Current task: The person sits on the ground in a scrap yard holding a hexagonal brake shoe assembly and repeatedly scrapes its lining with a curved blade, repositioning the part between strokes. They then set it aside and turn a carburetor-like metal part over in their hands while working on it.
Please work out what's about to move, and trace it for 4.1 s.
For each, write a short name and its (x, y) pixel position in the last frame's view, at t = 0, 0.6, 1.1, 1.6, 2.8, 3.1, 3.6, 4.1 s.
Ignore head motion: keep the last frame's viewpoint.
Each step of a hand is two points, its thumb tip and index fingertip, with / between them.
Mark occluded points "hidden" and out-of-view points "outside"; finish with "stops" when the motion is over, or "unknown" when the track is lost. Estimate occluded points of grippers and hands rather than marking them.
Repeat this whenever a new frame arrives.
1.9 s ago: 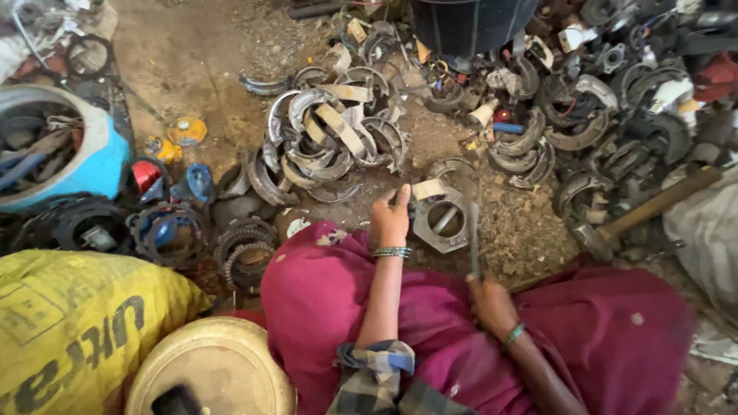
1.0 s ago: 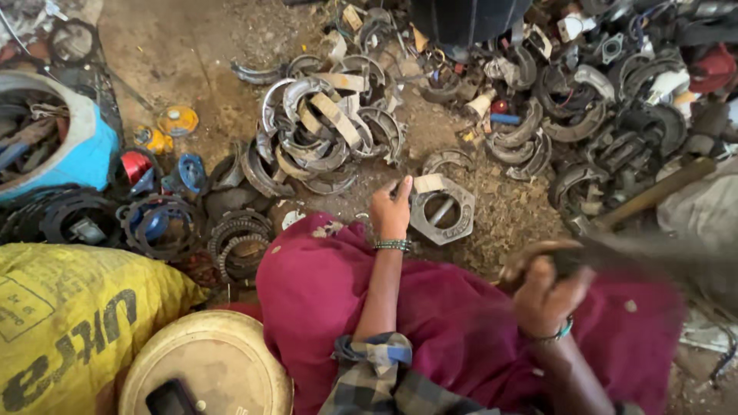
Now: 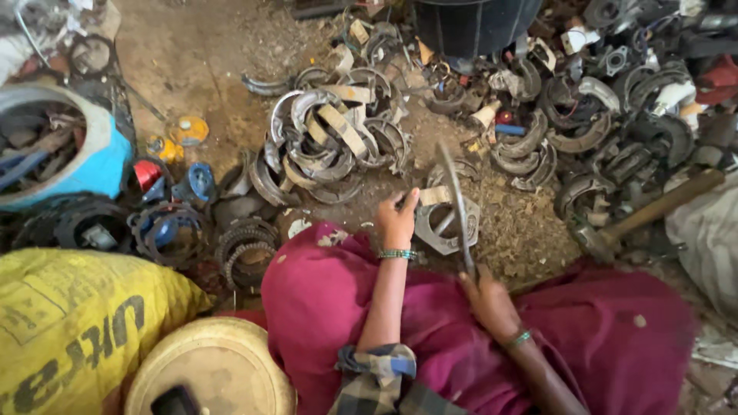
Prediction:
curved machete-like blade: (460, 213) (469, 223) (512, 194) (657, 308) (643, 235) (455, 221) (478, 214) (476, 213)
curved brake shoe with tan lining: (430, 196) (423, 192) (434, 194) (434, 195) (432, 197) (420, 196) stops
left hand: (420, 183)/(405, 185) (410, 183)/(408, 189) (421, 185)/(402, 188) (422, 187)/(403, 190) (422, 190)/(404, 192) (410, 186)/(401, 190) (403, 181)/(400, 183) (413, 189)/(408, 191)
right hand: (462, 273)/(470, 268) (468, 273)/(476, 272) (474, 270)/(475, 266) (542, 288)/(543, 277) (526, 269)/(525, 262) (461, 275)/(472, 269) (463, 253)/(463, 272) (456, 259)/(457, 271)

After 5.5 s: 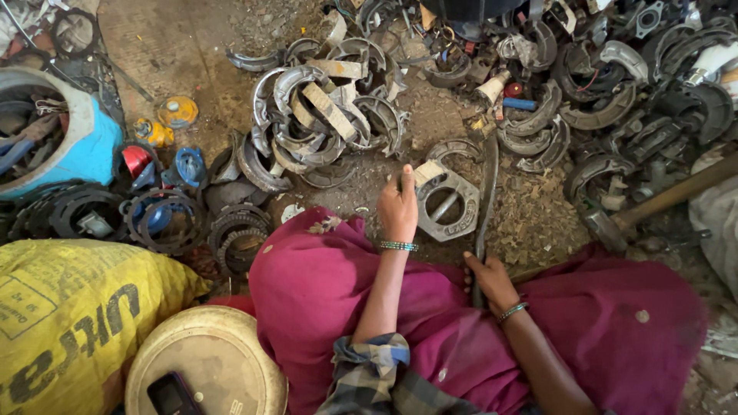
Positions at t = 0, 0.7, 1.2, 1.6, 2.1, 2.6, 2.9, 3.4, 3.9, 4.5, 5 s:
curved machete-like blade: (488, 202) (484, 200) (484, 199) (483, 197) (482, 196) (481, 197) (482, 193) (518, 180) (479, 184) (541, 185) (533, 172)
left hand: (408, 168)/(410, 175) (424, 168)/(420, 176) (406, 164)/(402, 199) (404, 163)/(403, 194) (391, 161)/(394, 194) (395, 165)/(394, 195) (399, 165)/(397, 196) (409, 166)/(405, 193) (417, 165)/(411, 191) (416, 167)/(411, 192) (409, 166)/(407, 191)
right hand: (467, 254)/(467, 270) (465, 250)/(468, 262) (464, 251)/(468, 262) (464, 249)/(468, 261) (461, 248)/(464, 260) (458, 249)/(462, 261) (461, 248)/(464, 258) (475, 248)/(482, 253) (467, 255)/(476, 255) (486, 260)/(493, 260) (494, 251)/(499, 252)

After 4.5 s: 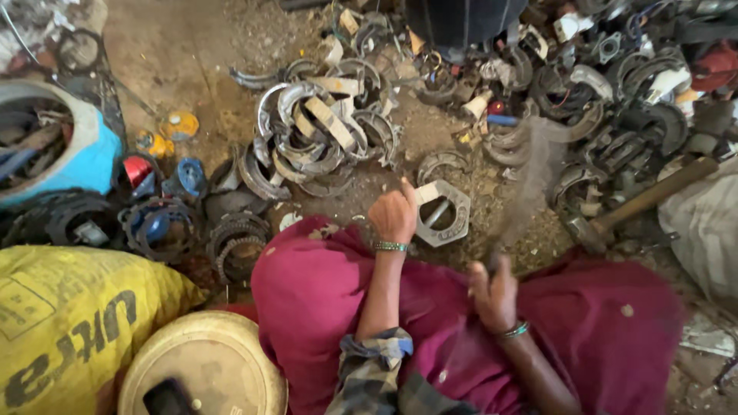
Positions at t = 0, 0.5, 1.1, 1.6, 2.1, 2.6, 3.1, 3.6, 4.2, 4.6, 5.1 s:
curved machete-like blade: (525, 196) (516, 185) (548, 189) (534, 177) (511, 173) (468, 190) (470, 200) (457, 209) (462, 209) (469, 189) (619, 207)
right hand: (477, 269)/(483, 269) (484, 261)/(488, 261) (488, 268)/(494, 267) (488, 269)/(492, 263) (483, 260)/(489, 265) (470, 269)/(480, 270) (467, 264)/(484, 250) (460, 266)/(469, 264) (463, 264)/(475, 259) (462, 261)/(475, 255) (494, 256)/(490, 264)

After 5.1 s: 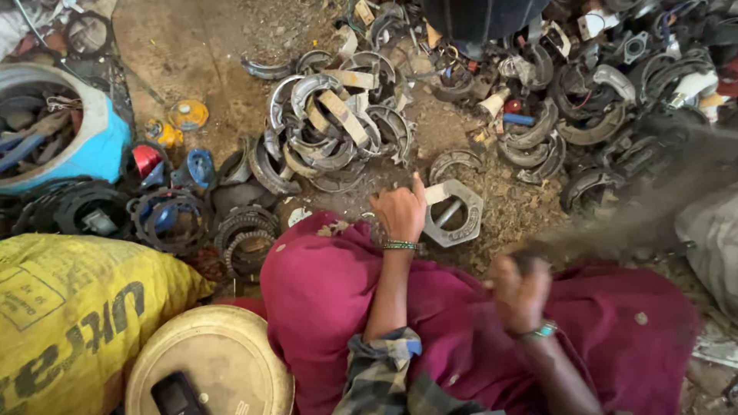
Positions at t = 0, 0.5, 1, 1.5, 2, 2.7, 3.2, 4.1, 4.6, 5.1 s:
curved machete-like blade: (634, 213) (652, 219) (623, 204) (537, 167) (483, 184) (457, 196) (503, 177) (531, 183) (489, 187) (487, 197)
curved brake shoe with tan lining: (435, 194) (432, 193) (431, 193) (432, 193) (433, 196) (428, 192) (443, 185) (447, 190) stops
left hand: (417, 179)/(409, 200) (413, 176)/(403, 199) (411, 175)/(404, 200) (414, 174)/(407, 203) (416, 177)/(406, 202) (418, 175)/(405, 202) (458, 217)/(449, 199) (460, 235)/(455, 221) stops
right hand: (503, 257)/(499, 265) (515, 266)/(515, 262) (503, 272)/(507, 267) (503, 260)/(507, 257) (487, 267)/(492, 270) (463, 262)/(469, 262) (486, 250)/(506, 236) (493, 249)/(505, 251) (483, 246)/(497, 245) (481, 246)/(498, 237)

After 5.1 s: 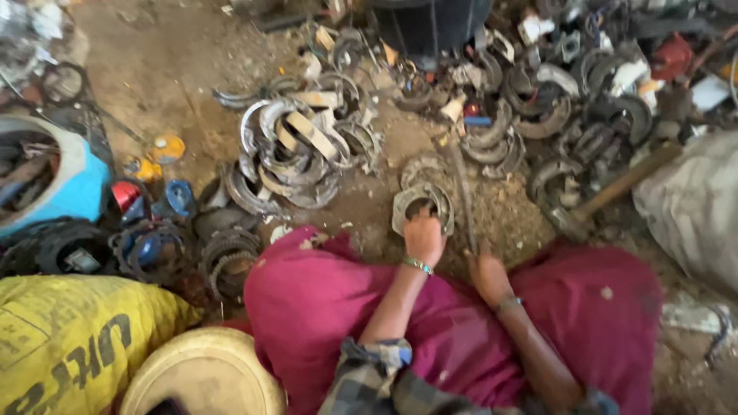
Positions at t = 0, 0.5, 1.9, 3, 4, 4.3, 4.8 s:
curved machete-like blade: (465, 198) (503, 173) (451, 196) (457, 196) (477, 180) (446, 190) (437, 199)
curved brake shoe with tan lining: (428, 193) (426, 194) (426, 196) (425, 195) (431, 215) (407, 199) (410, 196)
left hand: (443, 235)/(436, 229) (437, 226)/(437, 225) (431, 231)/(431, 232) (426, 226)/(428, 229) (424, 226)/(421, 217) (406, 206)/(401, 190) (409, 207)/(406, 191)
right hand: (465, 246)/(480, 235) (480, 243)/(488, 248) (457, 247)/(472, 243) (459, 241)/(472, 238) (470, 235)/(486, 225) (453, 241)/(464, 230) (450, 253)/(459, 244)

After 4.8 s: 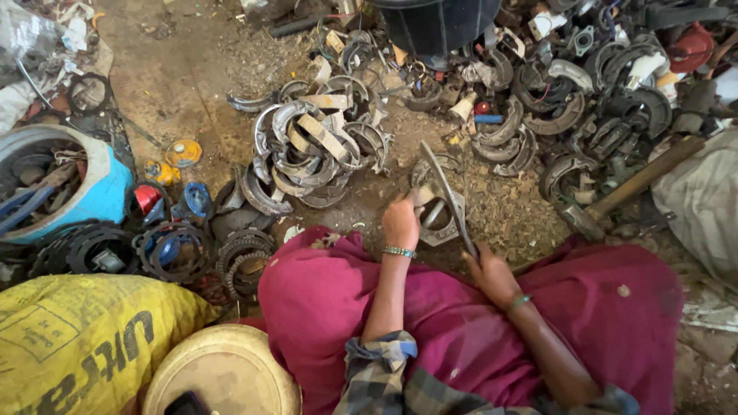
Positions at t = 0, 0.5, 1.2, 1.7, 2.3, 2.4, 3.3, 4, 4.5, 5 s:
curved machete-like blade: (449, 198) (464, 205) (467, 208) (574, 177) (657, 241) (486, 187) (504, 176) (535, 149) (482, 200) (489, 175)
curved brake shoe with tan lining: (422, 196) (425, 197) (430, 199) (432, 199) (433, 201) (434, 199) (437, 202) (437, 201) (434, 199) (439, 204)
left hand: (420, 207)/(418, 191) (421, 205)/(416, 204) (427, 208)/(423, 208) (426, 200)/(424, 201) (430, 195)/(424, 204) (429, 202)/(426, 203) (424, 202)/(424, 206) (430, 204)/(425, 208) (428, 200)/(427, 202) (429, 205)/(428, 210)
right hand: (463, 252)/(472, 244) (475, 253)/(488, 242) (476, 255)/(487, 246) (506, 248)/(510, 250) (535, 247)/(540, 239) (489, 245)/(498, 249) (501, 252)/(509, 255) (510, 242)/(524, 238) (488, 258)/(498, 251) (497, 246)/(493, 246)

